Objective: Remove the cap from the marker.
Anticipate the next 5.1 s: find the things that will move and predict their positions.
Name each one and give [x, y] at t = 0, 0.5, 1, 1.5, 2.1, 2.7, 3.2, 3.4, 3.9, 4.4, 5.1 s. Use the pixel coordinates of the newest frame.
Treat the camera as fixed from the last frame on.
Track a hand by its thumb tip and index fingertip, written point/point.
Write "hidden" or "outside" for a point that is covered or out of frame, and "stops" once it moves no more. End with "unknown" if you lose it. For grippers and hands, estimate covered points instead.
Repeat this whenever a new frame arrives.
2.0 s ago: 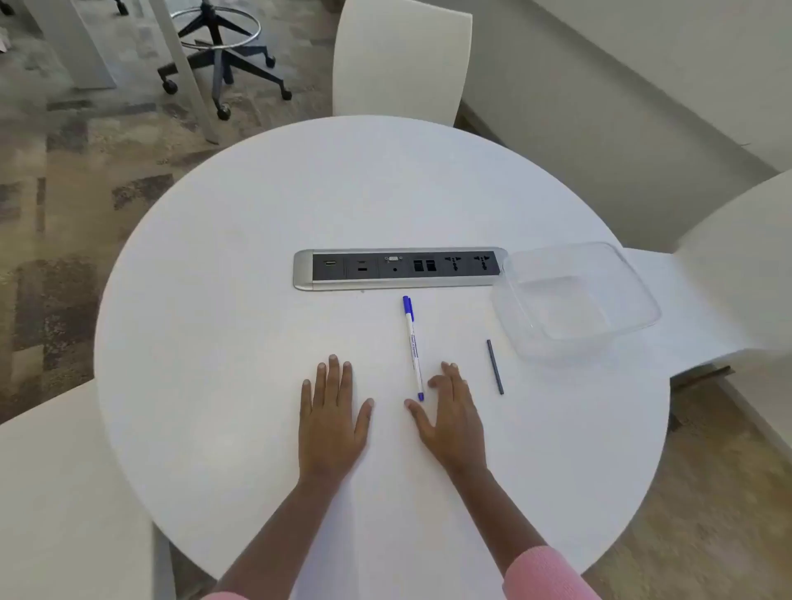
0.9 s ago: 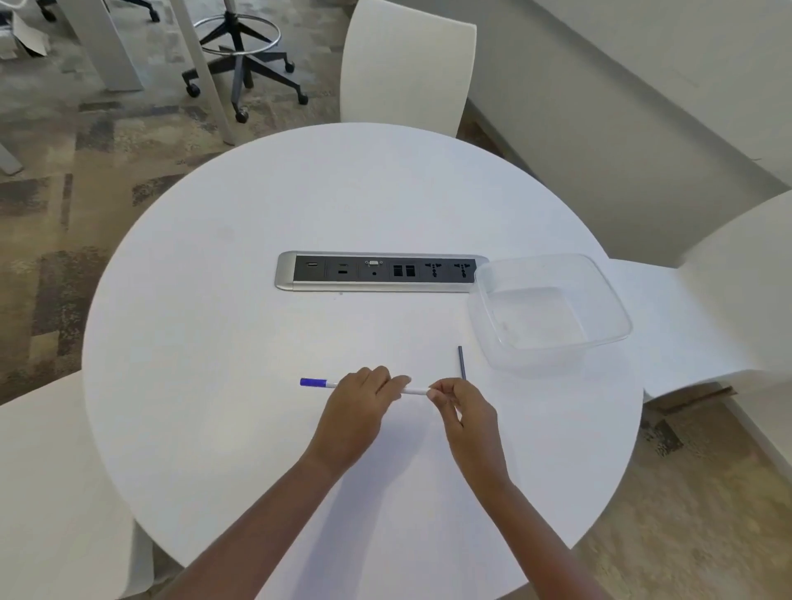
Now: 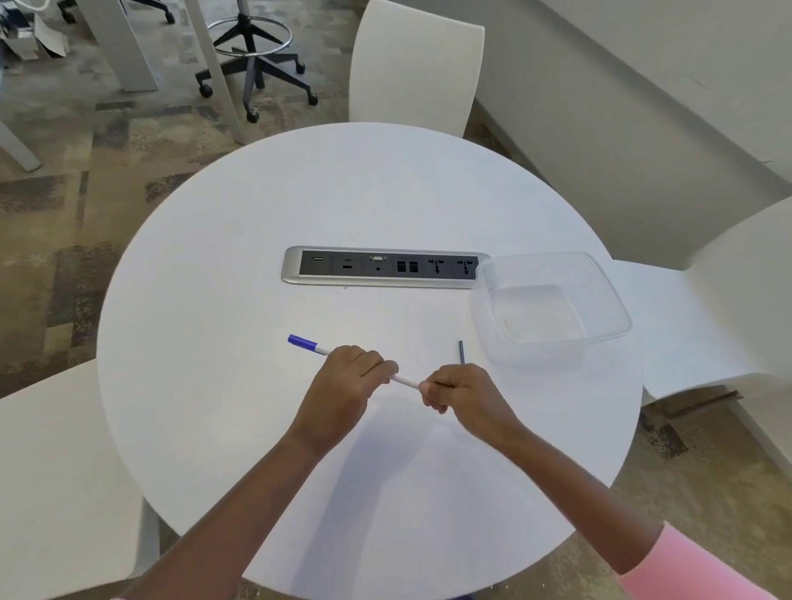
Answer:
white marker with blue cap: [356, 362] [357, 359] [358, 360] [356, 359] [359, 353] [352, 349] [347, 349] [345, 350] [352, 348] [349, 347] [348, 335]
small blue end plug: hidden [427, 370] [428, 371] [429, 372] hidden hidden [418, 361] [420, 361] [422, 360] [425, 359] [426, 353]
left hand: [369, 365]/[389, 367] [379, 359]/[386, 363] [378, 358]/[393, 360] [378, 358]/[386, 361] [381, 354]/[393, 356] [374, 347]/[383, 348] [370, 345]/[374, 350] [369, 348]/[373, 351] [374, 345]/[385, 347] [374, 345]/[381, 345] [372, 334]/[377, 337]
right hand: [421, 385]/[426, 408] [422, 373]/[425, 375] [422, 377]/[431, 400] [428, 375]/[434, 380] [429, 371]/[434, 390] [428, 355]/[431, 365] [420, 352]/[416, 366] [420, 365]/[421, 364] [428, 363]/[428, 388] [425, 363]/[427, 359] [420, 354]/[421, 367]

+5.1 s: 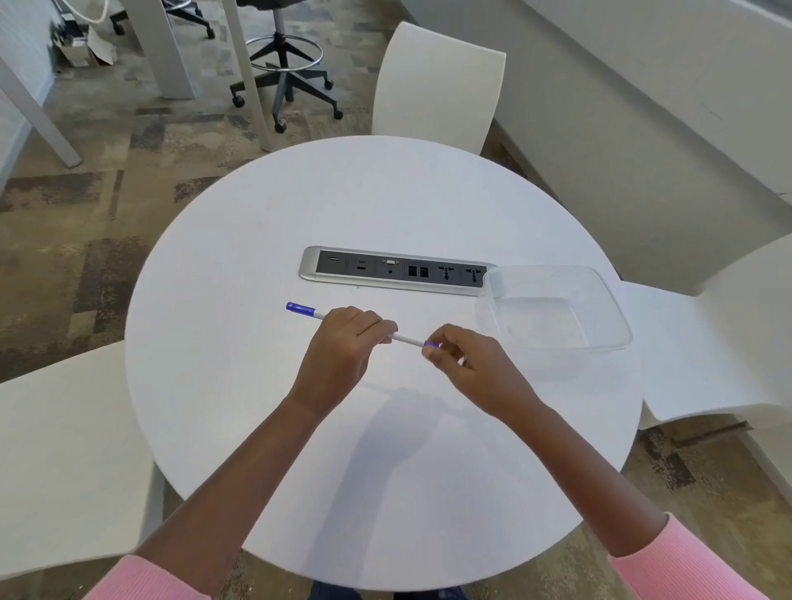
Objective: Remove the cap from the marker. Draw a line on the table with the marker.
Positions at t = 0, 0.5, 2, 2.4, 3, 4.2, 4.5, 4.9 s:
white marker with blue cap: [359, 325] [359, 330] [346, 345] [339, 347] [331, 355] [388, 370] [414, 355] [420, 347]
small blue end plug: [431, 345] hidden [423, 363] [420, 364] [438, 365] [431, 355] stops
left hand: [381, 325]/[386, 330] [381, 329]/[388, 334] [370, 343]/[376, 346] [363, 346]/[367, 350] [354, 355]/[357, 362] [383, 374]/[402, 372] [367, 367]/[370, 337] [349, 372]/[335, 372]
right hand: [425, 346]/[425, 358] [434, 346]/[426, 359] [434, 360]/[424, 368] [431, 367]/[428, 370] [453, 371]/[447, 374] [387, 350]/[375, 362] [412, 345]/[405, 349] [416, 348]/[411, 347]

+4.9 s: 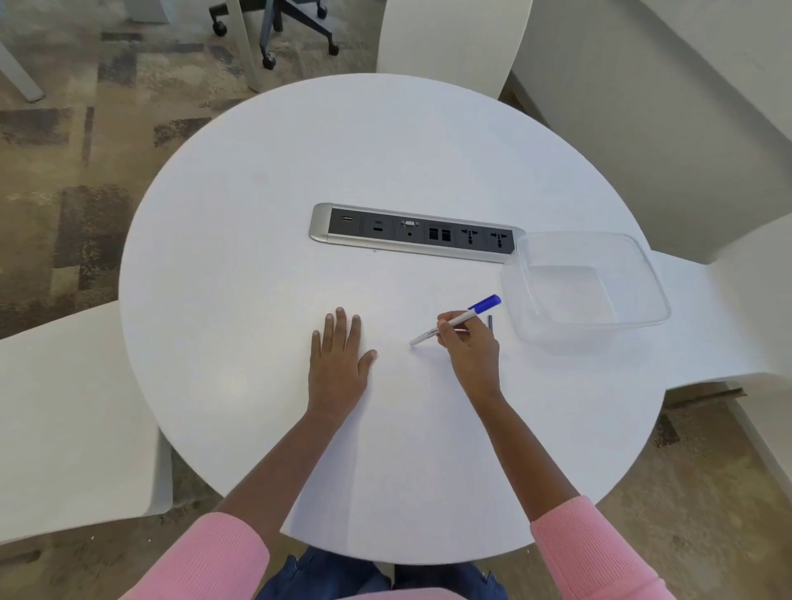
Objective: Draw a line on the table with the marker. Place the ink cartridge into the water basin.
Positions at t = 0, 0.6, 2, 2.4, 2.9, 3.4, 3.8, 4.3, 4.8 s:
white marker with blue cap: [454, 322] [436, 320] [453, 299] [474, 253] [438, 336] stops
dark ink cartridge: hidden hidden [408, 329] [379, 364] [379, 364] [379, 364] [372, 361] [395, 348] [529, 296]
left hand: [369, 343]/[351, 342] [365, 353]/[353, 329] [364, 351]/[353, 325] [363, 351]/[352, 327] [362, 351]/[352, 326] [355, 349]/[352, 326] [353, 352]/[351, 329] [353, 352]/[352, 330] [379, 340]/[370, 325]
right hand: [446, 320]/[440, 319] [431, 320]/[429, 315] [436, 306]/[435, 307] [452, 267]/[447, 261] [434, 341]/[439, 337] [430, 338]/[435, 327] [370, 356]/[383, 362] [404, 354]/[406, 357] [534, 301]/[528, 296]

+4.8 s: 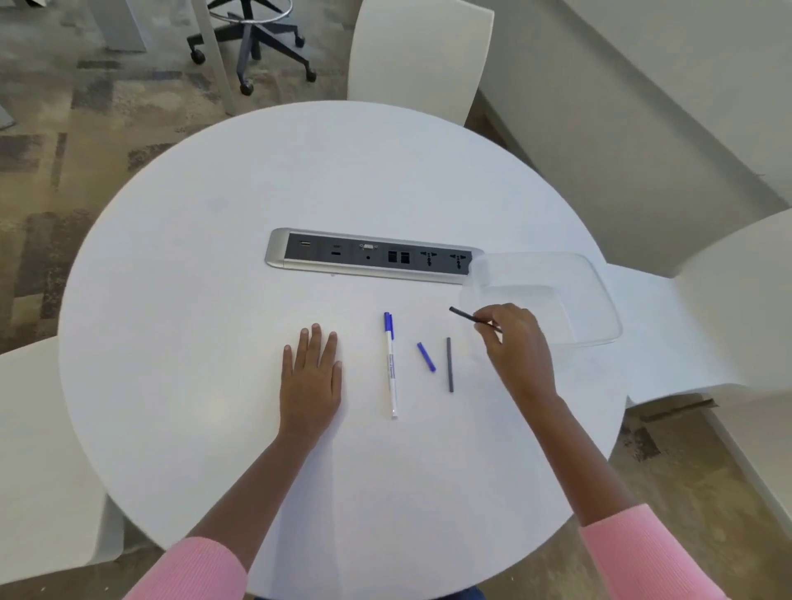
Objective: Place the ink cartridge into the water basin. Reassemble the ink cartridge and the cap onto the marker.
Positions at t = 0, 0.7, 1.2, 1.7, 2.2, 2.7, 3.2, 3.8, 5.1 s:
white marker with blue cap: [391, 365] [391, 365] [391, 365] [391, 365] [392, 365] [387, 364] [347, 367] [338, 356] [369, 362]
dark ink cartridge: [475, 319] [517, 314] stops
dark ink cartridge: [449, 365] [449, 365] [449, 365] [449, 365] [449, 365] [449, 365] [449, 365] [453, 364] [439, 325]
left hand: [333, 367]/[328, 351] [366, 354]/[350, 341] [364, 352]/[349, 337] [356, 346]/[341, 341] [335, 360]/[322, 351] [332, 371]/[326, 349] [344, 356]/[358, 359] [341, 348]/[343, 351] [371, 352]/[381, 359]
right hand: [484, 324]/[479, 319] [534, 308]/[523, 308] [533, 301]/[523, 298] [492, 289]/[482, 286] [391, 356]/[401, 359] [392, 372]/[390, 364] [386, 372]/[379, 370] [460, 380]/[458, 368] [419, 338]/[415, 328]

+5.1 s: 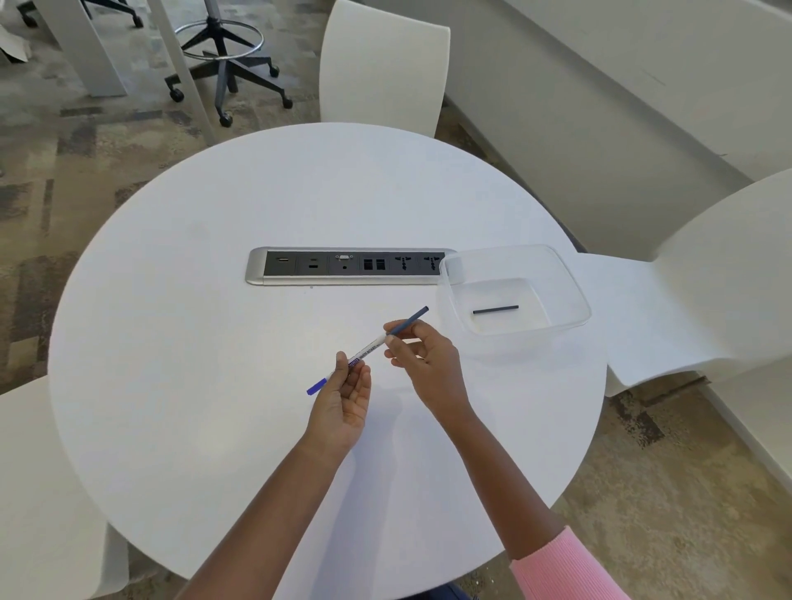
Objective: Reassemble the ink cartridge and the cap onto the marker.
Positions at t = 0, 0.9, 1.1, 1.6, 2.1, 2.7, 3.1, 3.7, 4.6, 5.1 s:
white marker with blue cap: [348, 365] [328, 361] [325, 365] [323, 367] [331, 368] [328, 363] [330, 354] [322, 353] stops
small blue end plug: [407, 356] [407, 356] [407, 356] [399, 347] [396, 341] [397, 338] [398, 344] [392, 346] [385, 350] [384, 353]
left hand: [347, 354]/[357, 360] [327, 351]/[336, 357] [326, 355]/[332, 359] [323, 355]/[333, 361] [332, 357]/[339, 365] [330, 352]/[338, 358] [343, 344]/[345, 345] [348, 346]/[340, 339] stops
right hand: [389, 336]/[383, 326] [425, 368]/[423, 356] [414, 370]/[422, 362] [410, 361]/[411, 359] [408, 348]/[401, 341] [410, 343]/[398, 336] [402, 347]/[392, 340] [399, 347]/[393, 339] [393, 351]/[388, 344] [393, 353]/[387, 357]

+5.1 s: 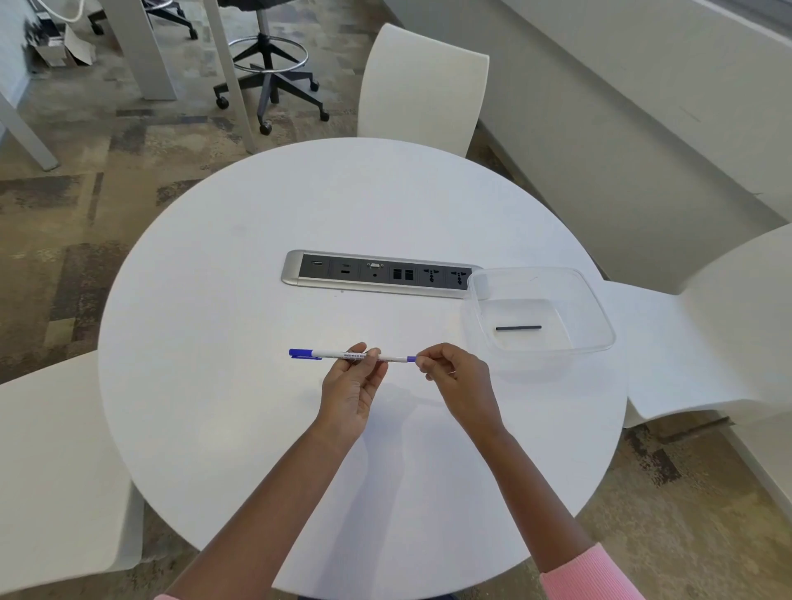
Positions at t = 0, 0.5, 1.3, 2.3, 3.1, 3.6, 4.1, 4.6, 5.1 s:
white marker with blue cap: [350, 356] [352, 360] [350, 358] [349, 343] [350, 340] [347, 334] stops
left hand: [378, 355]/[372, 346] [379, 357]/[375, 349] [388, 355]/[391, 351] [384, 341]/[389, 343] [381, 339]/[389, 340] [387, 334]/[393, 337] [382, 336]/[389, 337] [391, 344]/[397, 346] [388, 335]/[395, 339]
right hand: [421, 360]/[415, 362] [421, 359]/[415, 367] [419, 354]/[411, 379] [405, 358]/[415, 365] [403, 356]/[412, 364] [405, 348]/[416, 373] [406, 354]/[412, 354] [414, 360]/[419, 384] [410, 352]/[404, 371]

